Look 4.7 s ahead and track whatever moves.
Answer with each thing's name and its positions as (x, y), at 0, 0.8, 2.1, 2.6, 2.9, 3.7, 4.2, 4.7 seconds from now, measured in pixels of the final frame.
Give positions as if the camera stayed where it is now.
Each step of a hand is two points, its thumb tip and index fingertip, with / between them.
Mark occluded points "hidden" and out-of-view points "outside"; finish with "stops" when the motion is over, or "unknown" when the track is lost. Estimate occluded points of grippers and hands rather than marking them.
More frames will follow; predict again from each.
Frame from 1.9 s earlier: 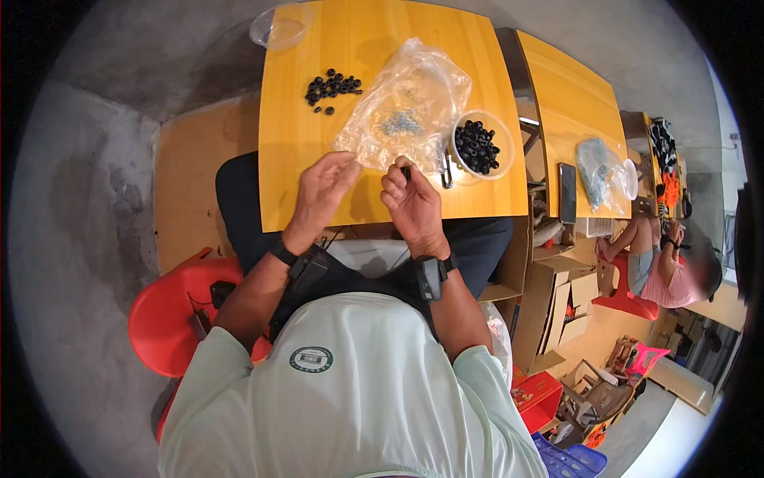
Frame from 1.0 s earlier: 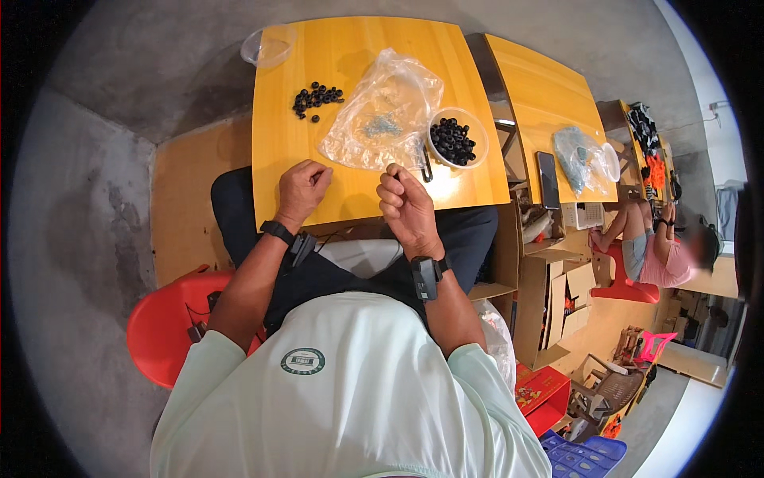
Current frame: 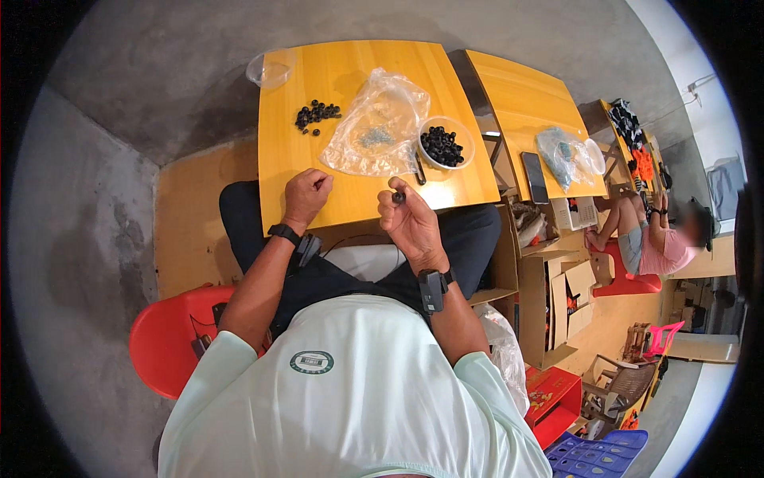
black round cord lock: (316, 133) (316, 133) (316, 133) (316, 133) (316, 133) (316, 133) (341, 143) (358, 177)
left hand: (330, 179)/(325, 182) (329, 179)/(323, 182) (327, 182)/(323, 187) (323, 183)/(319, 186) (312, 142)/(308, 137) (334, 165)/(333, 162) (342, 148)/(339, 142) (359, 181)/(359, 170)
right hand: (411, 189)/(393, 182) (414, 182)/(396, 179) (535, 246)/(530, 237) (521, 248)/(514, 247) (451, 180)/(437, 179) (365, 169)/(357, 170) (375, 178)/(366, 176) (366, 174)/(352, 180)

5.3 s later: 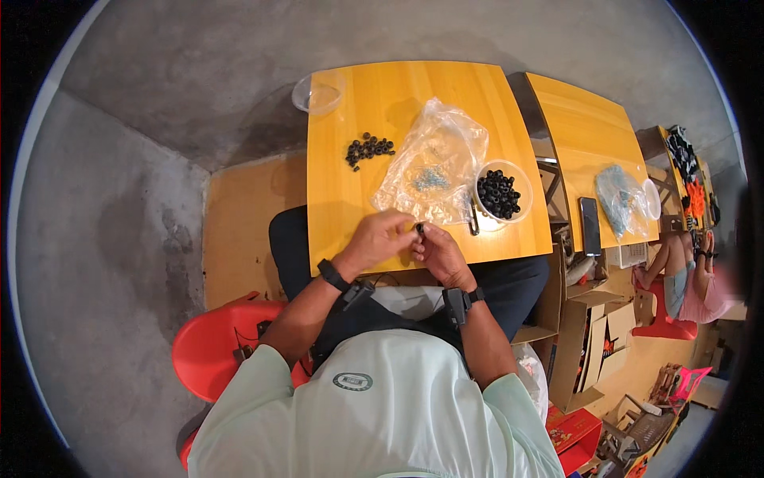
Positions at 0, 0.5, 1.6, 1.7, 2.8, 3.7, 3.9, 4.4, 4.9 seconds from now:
black round cord lock: (420, 228) (448, 217) (445, 212) (445, 212) (441, 210) (436, 213) (436, 214) (438, 214) (443, 214)
small black plunger: (356, 168) (356, 168) (356, 168) (356, 168) (356, 168) (356, 168) (356, 168) (356, 168) (378, 180)
left hand: (409, 231)/(410, 222) (355, 172)/(354, 166) (410, 169)/(409, 167) (410, 170)/(409, 168) (435, 204)/(433, 200) (432, 215)/(437, 209) (433, 220)/(436, 211) (438, 220)/(441, 210) (365, 179)/(365, 169)
right hand: (428, 226)/(418, 230) (455, 216)/(445, 223) (451, 212)/(441, 219) (451, 212)/(441, 219) (446, 210)/(434, 214) (442, 211)/(431, 213) (442, 213)/(429, 212) (446, 213)/(433, 213) (449, 214)/(441, 220)

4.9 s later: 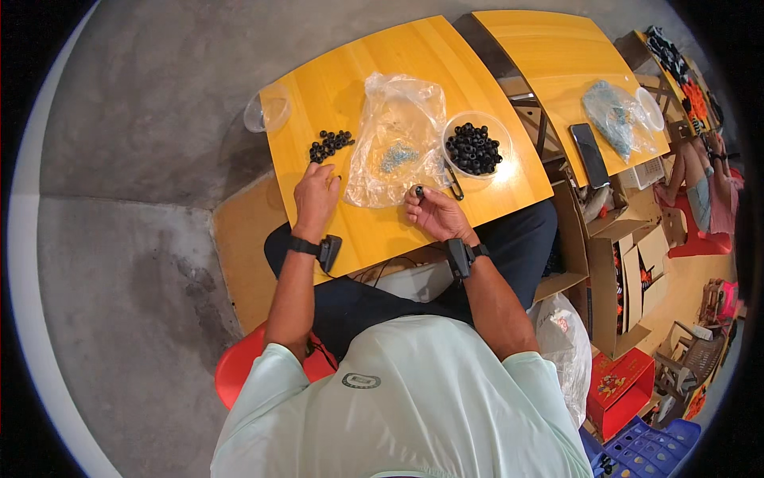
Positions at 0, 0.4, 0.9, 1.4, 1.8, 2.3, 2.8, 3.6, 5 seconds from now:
small black plunger: (359, 180) (378, 182) (402, 185) (412, 186) (413, 189) (409, 190) (406, 192) hidden hidden
left hand: (336, 178)/(334, 168) (336, 178)/(336, 171) (394, 186)/(399, 180) (406, 190)/(408, 185) (410, 194)/(412, 190) (411, 197)/(412, 189) (408, 196)/(410, 192) (413, 201)/(414, 193) (428, 209)/(431, 201)
right hand: (426, 187)/(420, 197) (426, 187)/(419, 197) (423, 186)/(413, 195) (422, 187)/(413, 197) (421, 187)/(411, 194) (418, 189)/(407, 193) (415, 190)/(406, 197) (417, 189)/(405, 198) (415, 214)/(403, 218)

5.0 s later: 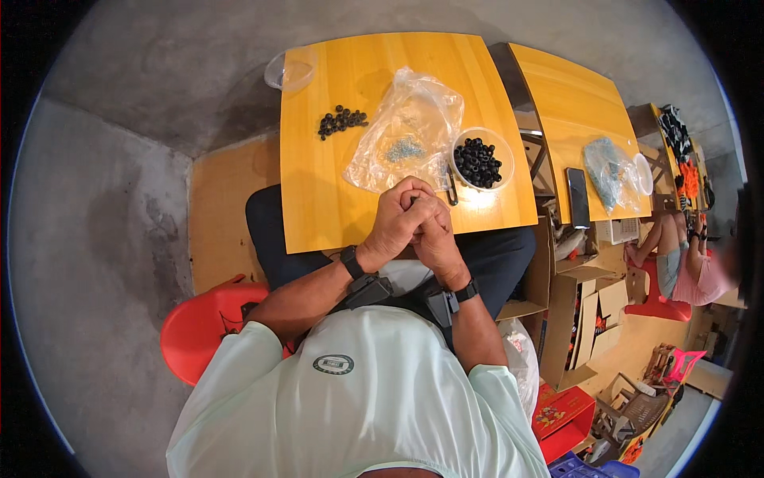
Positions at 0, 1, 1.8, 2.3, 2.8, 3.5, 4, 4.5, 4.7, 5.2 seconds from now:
black round cord lock: hidden hidden hidden (411, 209) (433, 212) (562, 267) hidden hidden hidden hidden
left hand: (430, 203)/(433, 198) (417, 211)/(425, 210) (396, 205)/(407, 207) (366, 181)/(372, 180) (354, 190)/(350, 196) (355, 192)/(352, 198) (355, 191)/(351, 195) (332, 143)/(326, 138) (327, 144)/(322, 143) (339, 160)/(337, 156)
right hand: (415, 205)/(401, 207) (400, 215)/(387, 216) (385, 214)/(375, 215) (421, 200)/(402, 209) (443, 205)/(425, 209) (569, 269)/(561, 263) (542, 293)/(539, 292) (525, 236)/(512, 224) (452, 212)/(438, 206) (429, 186)/(410, 180)

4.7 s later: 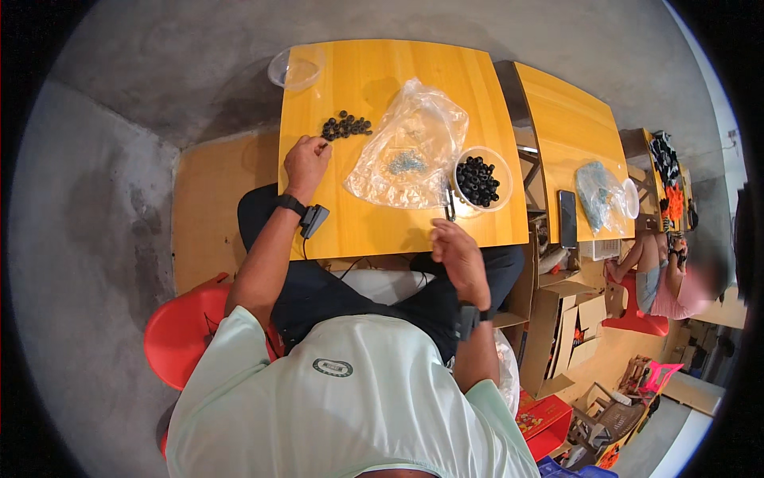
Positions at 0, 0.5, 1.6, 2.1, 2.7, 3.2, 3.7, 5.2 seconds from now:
black round cord lock: hidden hidden (353, 145) (387, 196) (410, 206) (398, 207) (398, 214) (418, 201)
left hand: (328, 149)/(324, 147) (341, 167)/(339, 163) (354, 149)/(353, 139) (386, 202)/(385, 190) (341, 182)/(337, 176) (378, 212)/(377, 195) (397, 222)/(398, 209) (418, 200)/(420, 198)
right hand: (452, 229)/(437, 221) (430, 201)/(411, 193) (427, 200)/(408, 192) (393, 202)/(386, 193) (416, 208)/(406, 208) (406, 207)/(395, 210) (404, 211)/(394, 214) (424, 200)/(415, 201)

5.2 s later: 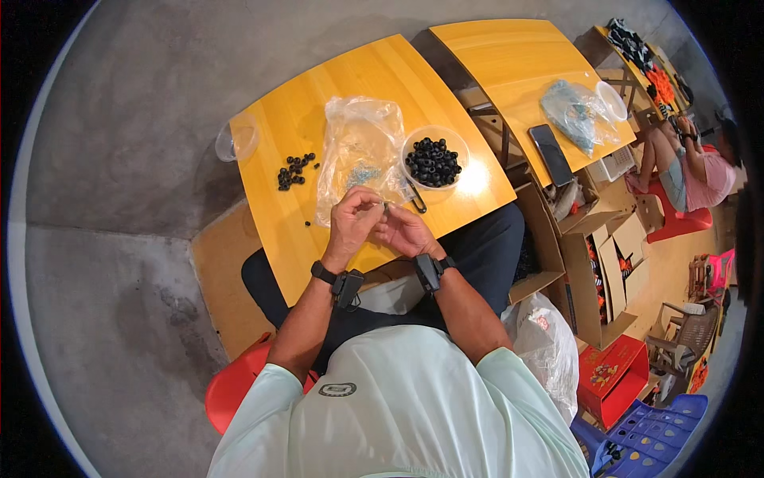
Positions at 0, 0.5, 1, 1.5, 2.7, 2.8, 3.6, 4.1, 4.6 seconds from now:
small black plunger: (307, 223) (307, 223) (307, 223) (307, 222) (376, 205) (377, 207) (379, 210) hidden hidden
left hand: (379, 207)/(381, 205) (384, 211)/(385, 204) (351, 218)/(350, 209) (310, 227)/(304, 222) (370, 211)/(375, 204) (372, 212)/(375, 205) (375, 212)/(376, 207) stops

